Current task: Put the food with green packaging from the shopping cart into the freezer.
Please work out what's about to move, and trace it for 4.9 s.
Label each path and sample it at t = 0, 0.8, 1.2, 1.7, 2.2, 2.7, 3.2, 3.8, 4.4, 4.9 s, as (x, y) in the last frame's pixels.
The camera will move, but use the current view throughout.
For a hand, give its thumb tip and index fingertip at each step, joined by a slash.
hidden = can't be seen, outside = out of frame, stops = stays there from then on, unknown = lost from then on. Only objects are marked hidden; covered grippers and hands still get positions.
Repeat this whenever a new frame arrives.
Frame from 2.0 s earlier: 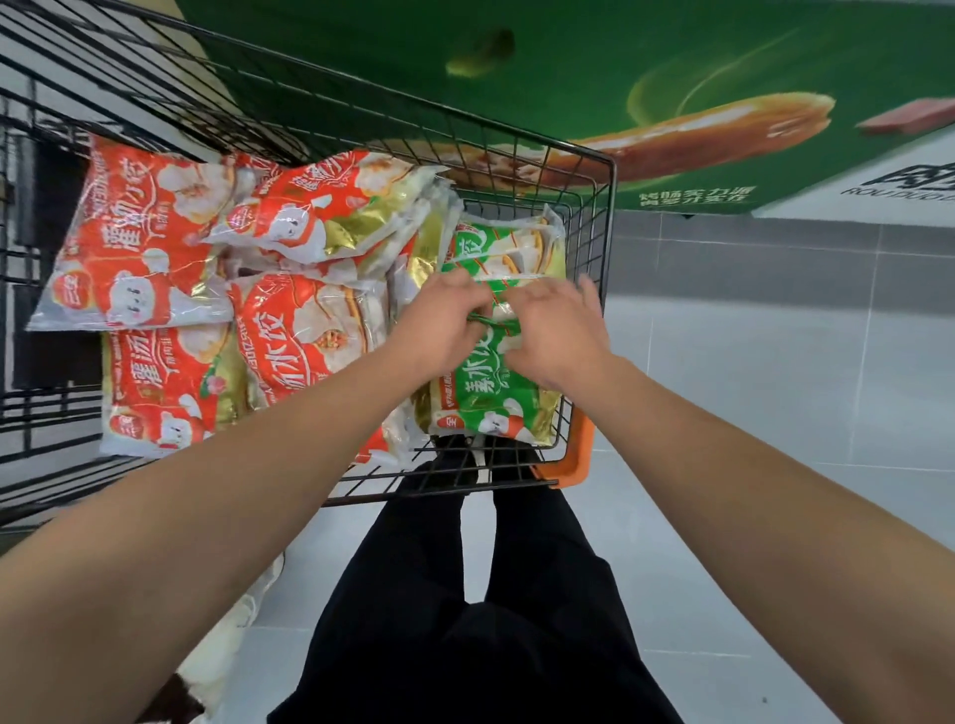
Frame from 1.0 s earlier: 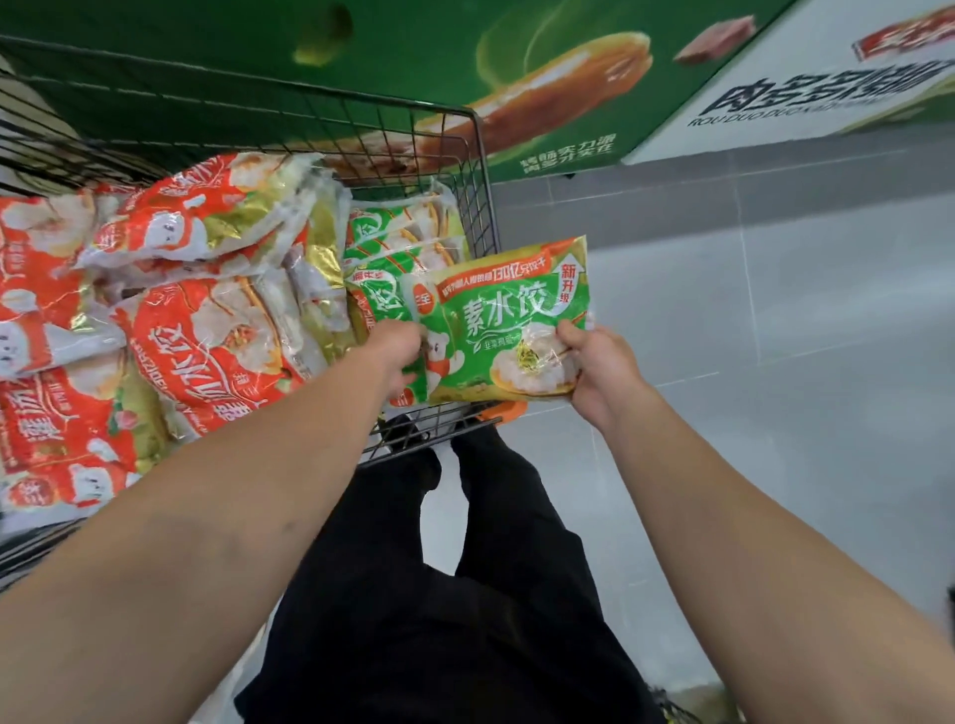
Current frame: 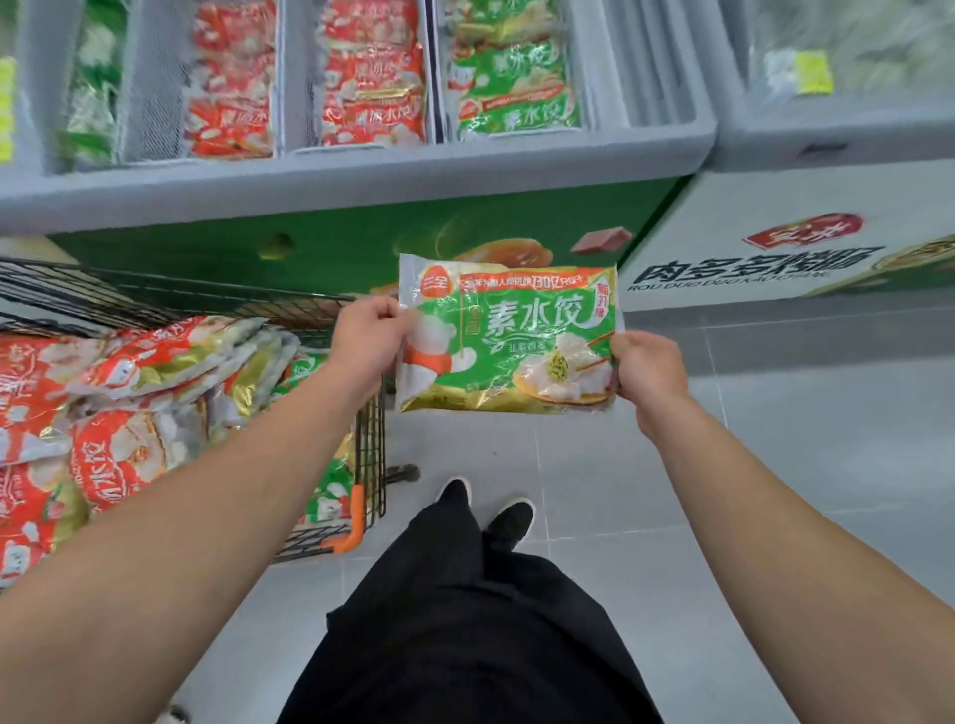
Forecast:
green dumpling bag: (509, 336) (504, 97) (504, 63) (511, 59) stops
green dumpling bag: (328, 485) (328, 485) (328, 485) (328, 485) (328, 485) (328, 485) (328, 485) (328, 485) (328, 485) (330, 464)
left hand: (416, 317)/(411, 328) (420, 51)/(413, 58) (436, 22)/(433, 25) (465, 19)/(447, 19) (456, 26)/(438, 29) (412, 121)/(402, 104) (425, 317)/(410, 285) (312, 437)/(302, 401) (261, 417)/(266, 384) (289, 418)/(296, 409)
right hand: (614, 352)/(601, 363) (604, 49)/(599, 78) (586, 0)/(579, 26) (547, 29)/(554, 29) (516, 33)/(523, 19) (487, 139)/(492, 115) (505, 324)/(507, 283) (397, 423)/(404, 382) (293, 438)/(313, 404) (317, 428)/(324, 394)

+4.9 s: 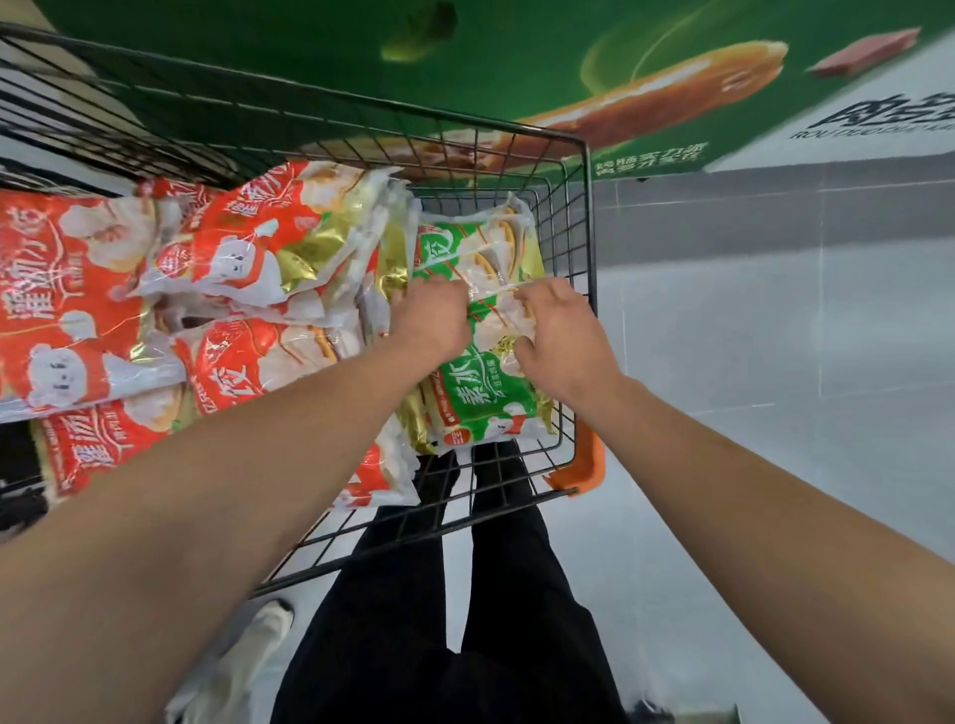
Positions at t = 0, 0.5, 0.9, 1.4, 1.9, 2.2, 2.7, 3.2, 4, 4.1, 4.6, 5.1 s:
green dumpling bag: (480, 373) (487, 368) (599, 313) (910, 325) outside outside outside outside outside stops
left hand: (456, 323)/(454, 309) (476, 364)/(471, 329) (502, 316)/(443, 292) (777, 315)/(783, 303) outside outside outside outside outside outside outside (782, 329)/(718, 272)
right hand: (524, 340)/(521, 291) (494, 371)/(509, 354) (658, 359)/(661, 343) outside outside outside outside outside outside outside outside outside/(942, 239)

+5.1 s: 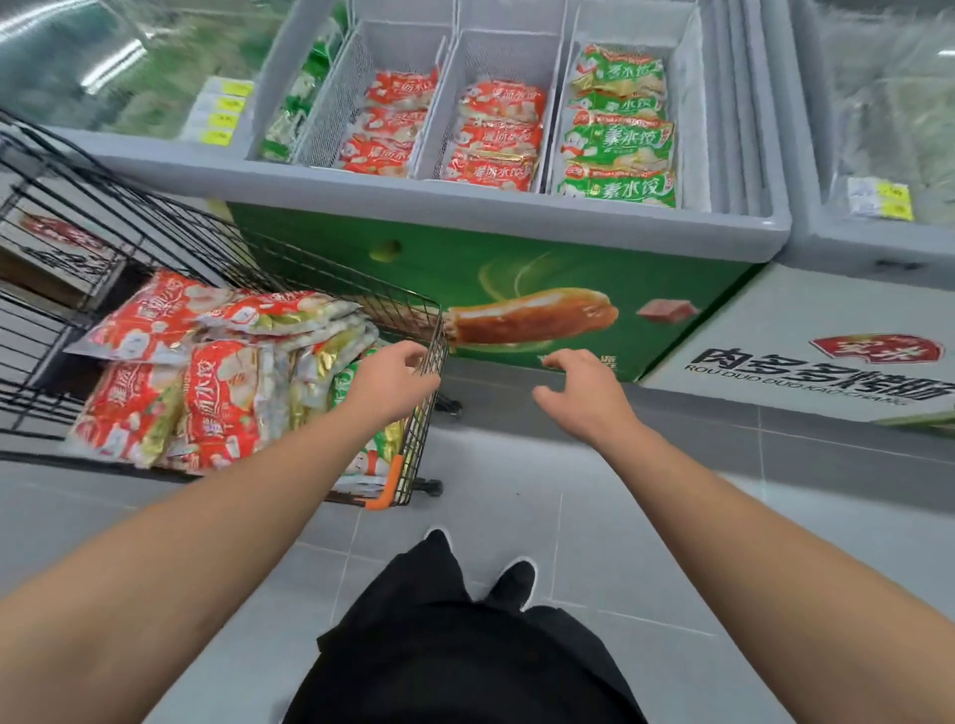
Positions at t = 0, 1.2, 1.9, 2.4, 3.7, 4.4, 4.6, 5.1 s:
green dumpling bag: (373, 440) (343, 393) (345, 392) (342, 327) (599, 199) (633, 73) (637, 55) (627, 76)
left hand: (437, 374)/(426, 348) (330, 389)/(333, 375) (327, 396)/(325, 398) (313, 343)/(330, 349) (530, 187)/(527, 193) (571, 65)/(569, 65) (585, 54)/(587, 46) (604, 79)/(587, 88)
right hand: (539, 387)/(546, 360) (361, 415)/(386, 397) (348, 387)/(352, 378) (396, 341)/(382, 318) (685, 194)/(671, 202) (694, 72)/(692, 81) (688, 52)/(686, 59) (643, 93)/(669, 88)

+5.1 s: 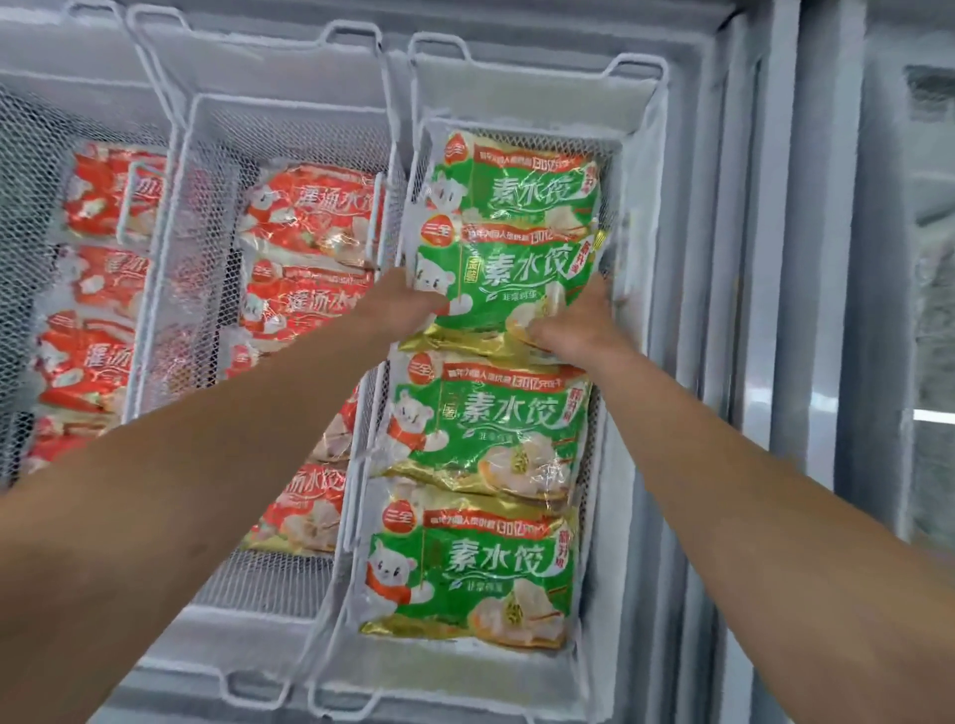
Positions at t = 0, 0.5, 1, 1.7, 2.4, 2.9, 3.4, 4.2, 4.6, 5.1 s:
green dumpling bag: (504, 279) (501, 298) stops
green dumpling bag: hidden hidden outside outside outside outside outside outside outside (437, 352)
left hand: (453, 302)/(431, 289) (316, 455)/(307, 408) outside outside outside outside outside outside outside (282, 364)/(304, 333)
right hand: (533, 328)/(593, 282) (404, 455)/(434, 386) outside outside outside outside/(178, 709) outside outside outside (566, 375)/(549, 393)

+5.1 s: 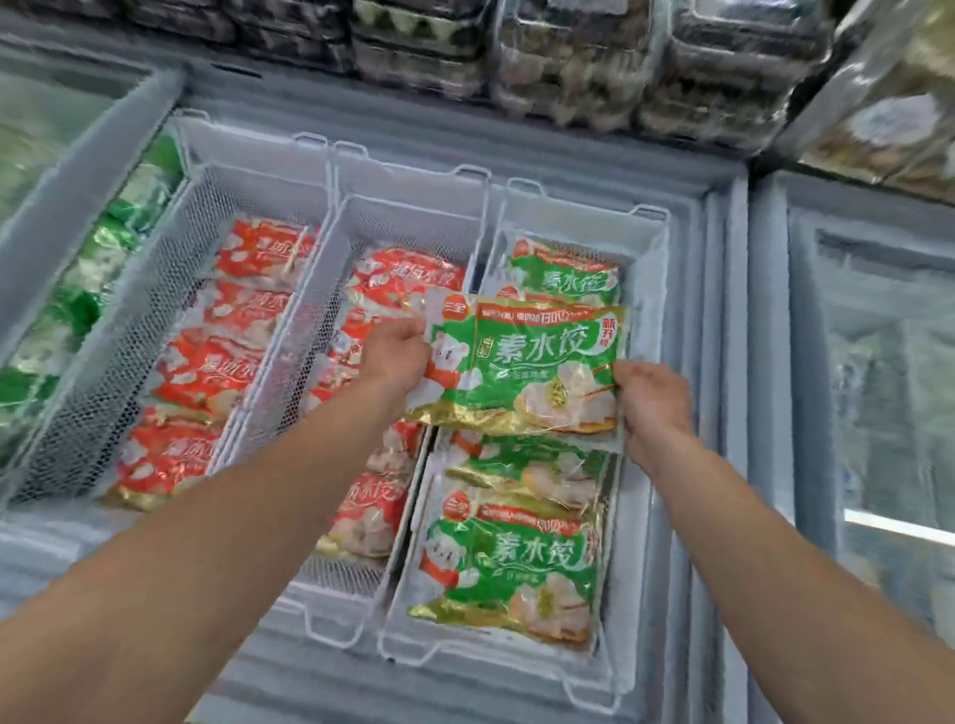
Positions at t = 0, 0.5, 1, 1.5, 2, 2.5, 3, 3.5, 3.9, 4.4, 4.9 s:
green dumpling bag: (519, 363) (570, 269) stops
left hand: (422, 352)/(439, 334) (509, 254)/(504, 240) (498, 287)/(489, 263) (448, 504)/(426, 463) outside outside outside outside outside outside outside
right hand: (614, 374)/(604, 382) (645, 260)/(633, 270) (588, 317)/(598, 297) (529, 510)/(540, 462) outside outside outside outside outside/(193, 706) outside outside

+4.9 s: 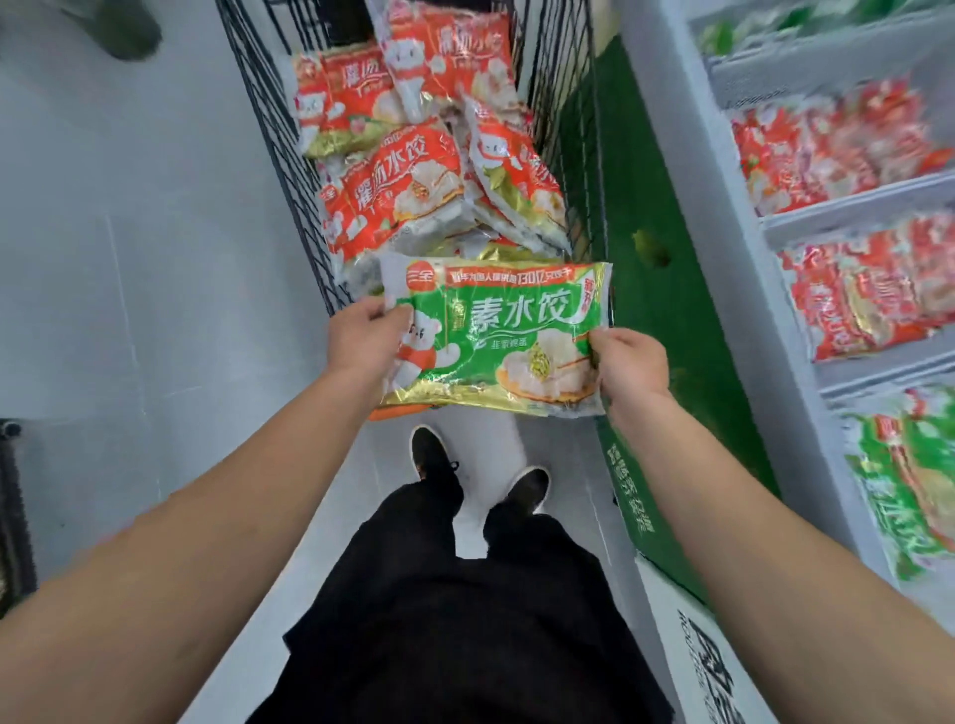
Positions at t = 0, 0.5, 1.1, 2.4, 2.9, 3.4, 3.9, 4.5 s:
green dumpling bag: (495, 336) (762, 466) outside outside outside hidden hidden hidden
left hand: (414, 314)/(409, 328) (711, 406)/(721, 410) outside outside (802, 428)/(788, 402) (442, 336)/(431, 322) (428, 334)/(407, 331) (434, 324)/(431, 324)
right hand: (593, 339)/(581, 345) (894, 549)/(895, 563) outside outside (870, 475)/(869, 444) (557, 342)/(566, 317) (513, 332)/(523, 318) (511, 325)/(514, 328)

